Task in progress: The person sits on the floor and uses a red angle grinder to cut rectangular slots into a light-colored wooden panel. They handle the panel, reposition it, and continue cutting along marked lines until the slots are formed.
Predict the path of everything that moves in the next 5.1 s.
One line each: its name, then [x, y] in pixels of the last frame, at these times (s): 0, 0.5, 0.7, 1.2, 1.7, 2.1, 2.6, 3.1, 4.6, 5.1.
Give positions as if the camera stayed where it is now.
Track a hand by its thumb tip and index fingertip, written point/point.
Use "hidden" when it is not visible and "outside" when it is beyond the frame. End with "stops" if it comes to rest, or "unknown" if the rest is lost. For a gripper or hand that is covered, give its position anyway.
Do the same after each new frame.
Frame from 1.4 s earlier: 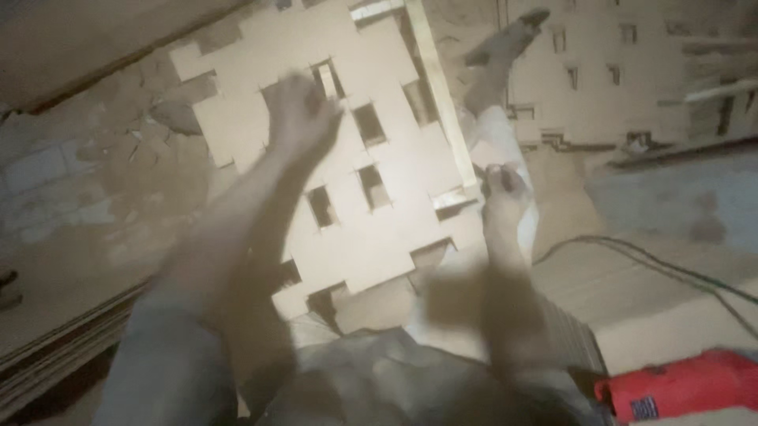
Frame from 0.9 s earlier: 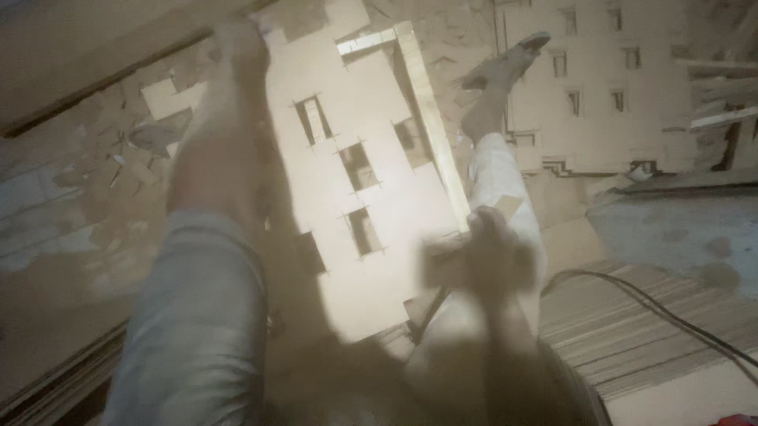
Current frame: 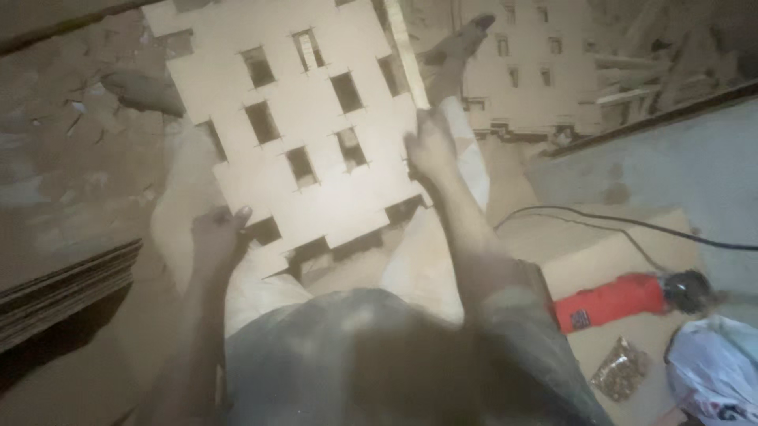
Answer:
slotted wooden panel: [302, 109] [287, 106] [287, 97] outside [555, 36] [520, 48] stops
left hand: [243, 212]/[241, 220] [219, 200]/[214, 200] [234, 194]/[226, 184] [322, 72]/[326, 55] [515, 36]/[516, 21] [402, 129]/[397, 130] [6, 252]/outside outside [55, 326]/[12, 323] [4, 326]/outside
right hand: [410, 130]/[414, 110] [400, 122]/[402, 124] [457, 184]/[457, 186] [446, 226]/[452, 231] [446, 229]/[454, 234] [446, 231]/[452, 234] [439, 197]/[441, 197] [415, 195]/[419, 195] [421, 213]/[428, 218] [419, 214]/[428, 219]

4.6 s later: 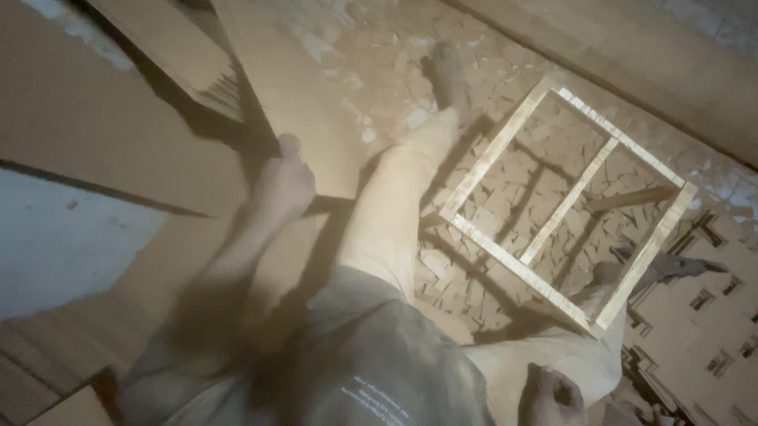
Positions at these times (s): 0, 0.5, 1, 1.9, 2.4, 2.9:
plain uncut wooden panel: [288, 95] [296, 105] [307, 105] outside [740, 198] [667, 200]
left hand: [302, 165]/[290, 140] [291, 140]/[254, 97] [293, 38]/[259, 17] [638, 16]/outside [488, 33]/[486, 21] [459, 87]/[457, 73]
right hand: [546, 361]/[544, 369] [540, 358]/[541, 369] [543, 354]/[542, 367] [744, 240]/outside outside outside

